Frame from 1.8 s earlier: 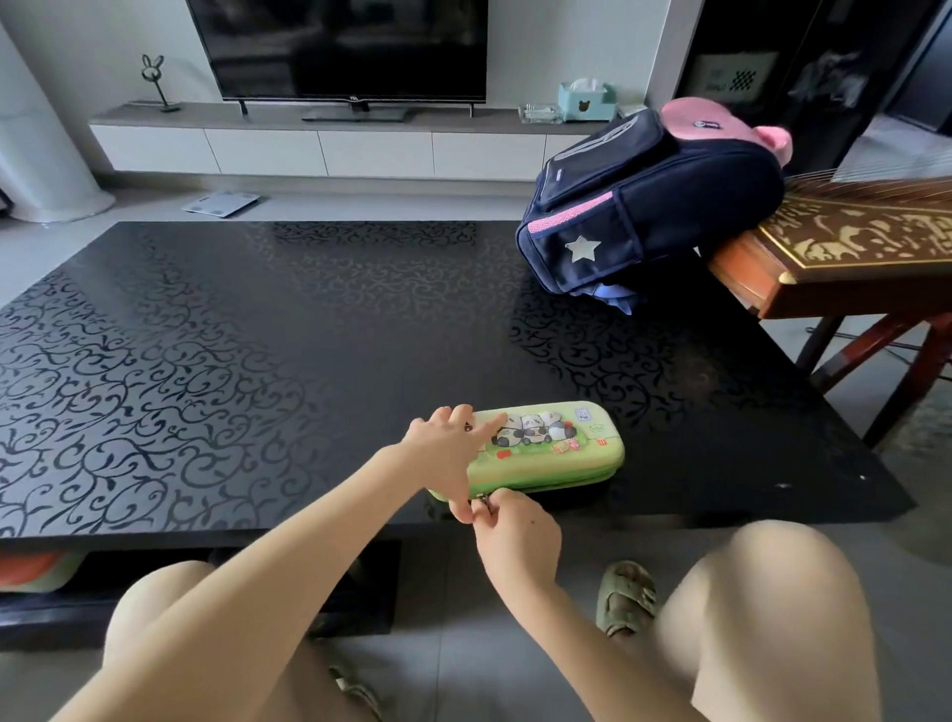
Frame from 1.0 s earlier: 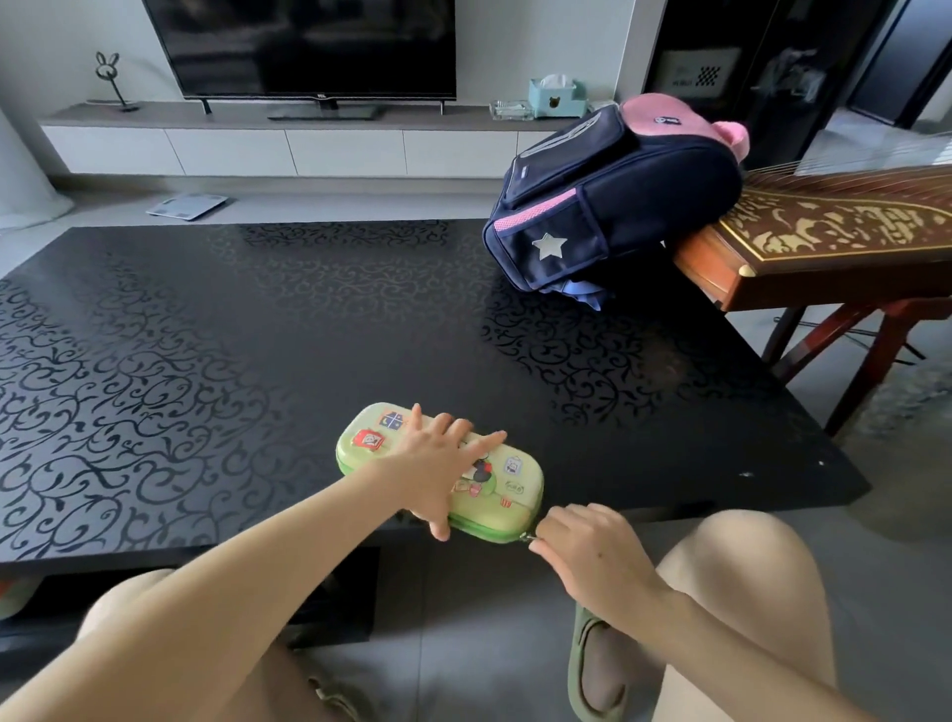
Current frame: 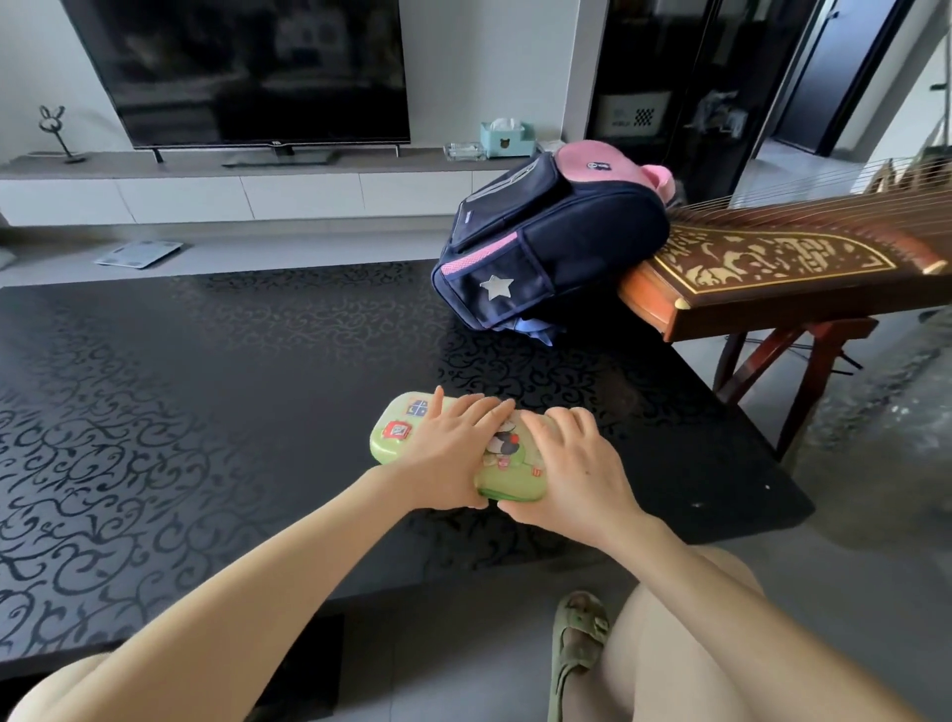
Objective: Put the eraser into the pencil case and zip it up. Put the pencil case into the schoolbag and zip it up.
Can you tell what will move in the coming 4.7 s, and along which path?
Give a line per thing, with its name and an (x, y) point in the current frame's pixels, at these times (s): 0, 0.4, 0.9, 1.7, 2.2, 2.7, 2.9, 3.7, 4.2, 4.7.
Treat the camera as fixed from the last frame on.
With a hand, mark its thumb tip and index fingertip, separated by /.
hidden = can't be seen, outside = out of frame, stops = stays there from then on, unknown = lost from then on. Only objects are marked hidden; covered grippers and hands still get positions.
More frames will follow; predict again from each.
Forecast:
green pencil case: (464, 448) (642, 416) (650, 424) stops
navy and pink schoolbag: (550, 238) (550, 238) (549, 234) (417, 294) (370, 421) (369, 429) (373, 430) (395, 435) stops
left hand: (490, 499)/(513, 392) (503, 380)/(519, 320) (469, 310)/(477, 265) (330, 286)/(322, 325) (238, 513)/(215, 520) (276, 396)/(242, 346) (299, 395)/(268, 358) (303, 453)/(273, 398) (350, 428)/(302, 449) (244, 416)/(220, 459)
right hand: (502, 499)/(524, 414) (635, 455)/(686, 412) (643, 234)/(666, 191) (327, 393)/(330, 351) (490, 379)/(491, 349) (475, 349)/(463, 308) (474, 333)/(461, 314) (320, 438)/(316, 465) (395, 395)/(403, 380) (397, 393)/(408, 382)

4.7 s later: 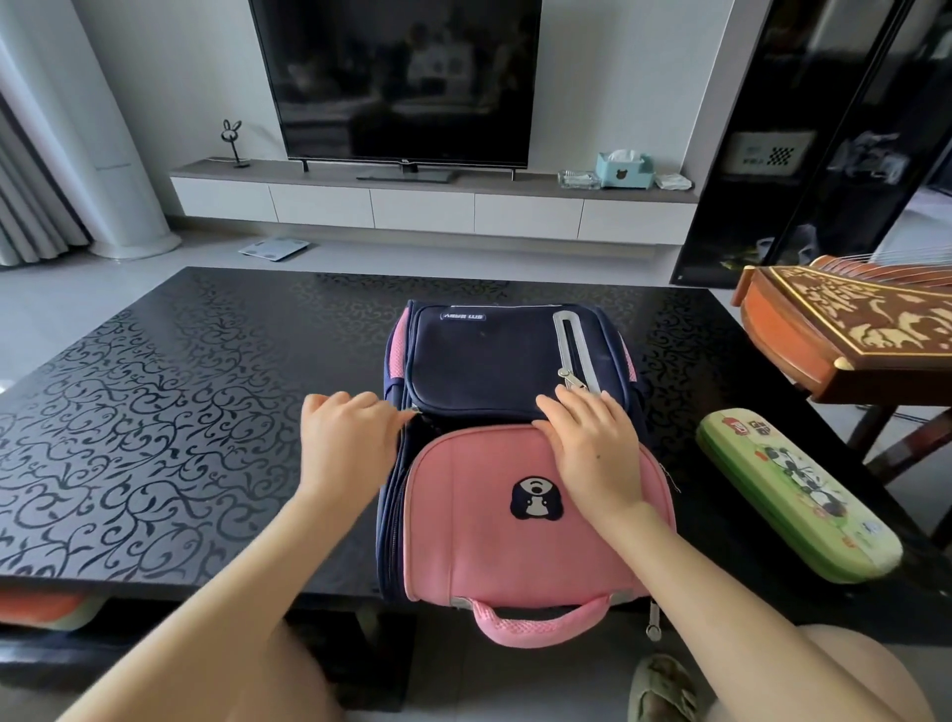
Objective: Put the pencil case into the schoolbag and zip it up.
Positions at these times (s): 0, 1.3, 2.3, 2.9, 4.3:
green pencil case: (797, 493) (761, 416) (560, 407) (570, 385) hidden
left hand: (403, 409)/(376, 444) (481, 338)/(470, 355) (543, 368)/(543, 347) (600, 334)/(596, 341) (368, 383)/(379, 388)
right hand: (542, 412)/(549, 402) (740, 480)/(801, 404) (597, 434)/(639, 382) (590, 409)/(618, 367) (466, 425)/(467, 391)

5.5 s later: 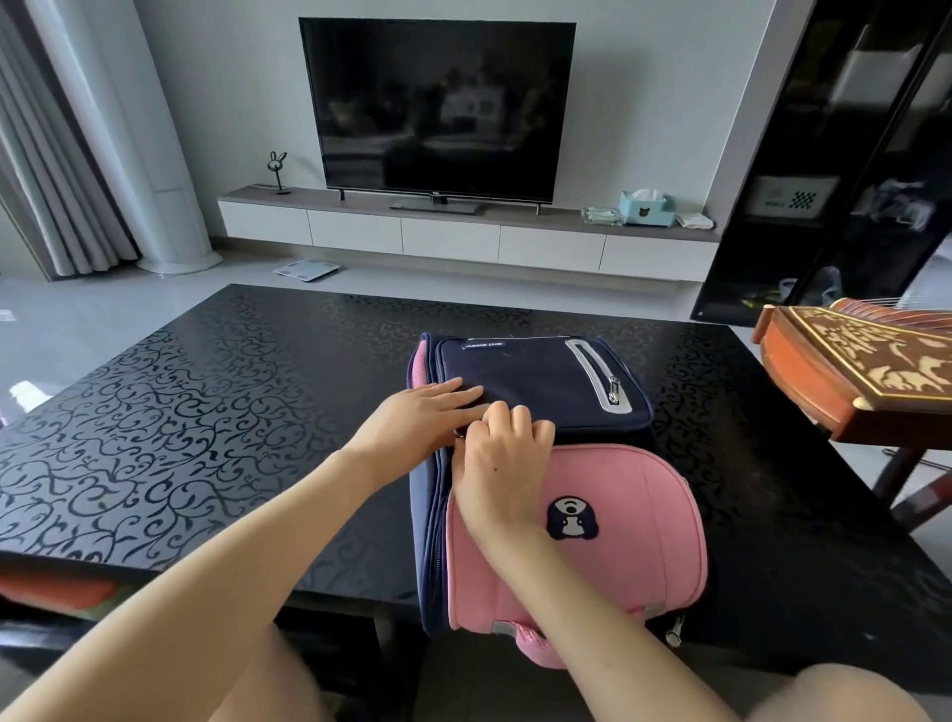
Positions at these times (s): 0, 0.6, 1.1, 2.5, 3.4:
navy and pink schoolbag: (550, 484) (536, 481) (533, 487) (645, 425) (742, 339)
left hand: (452, 443)/(491, 409) (447, 420)/(483, 402) (557, 454)/(558, 443) (581, 459)/(571, 383) (637, 393)/(651, 346)
right hand: (479, 454)/(478, 461) (644, 448)/(661, 461) (641, 400)/(658, 412) (749, 502)/(808, 473) (905, 334)/(901, 306)

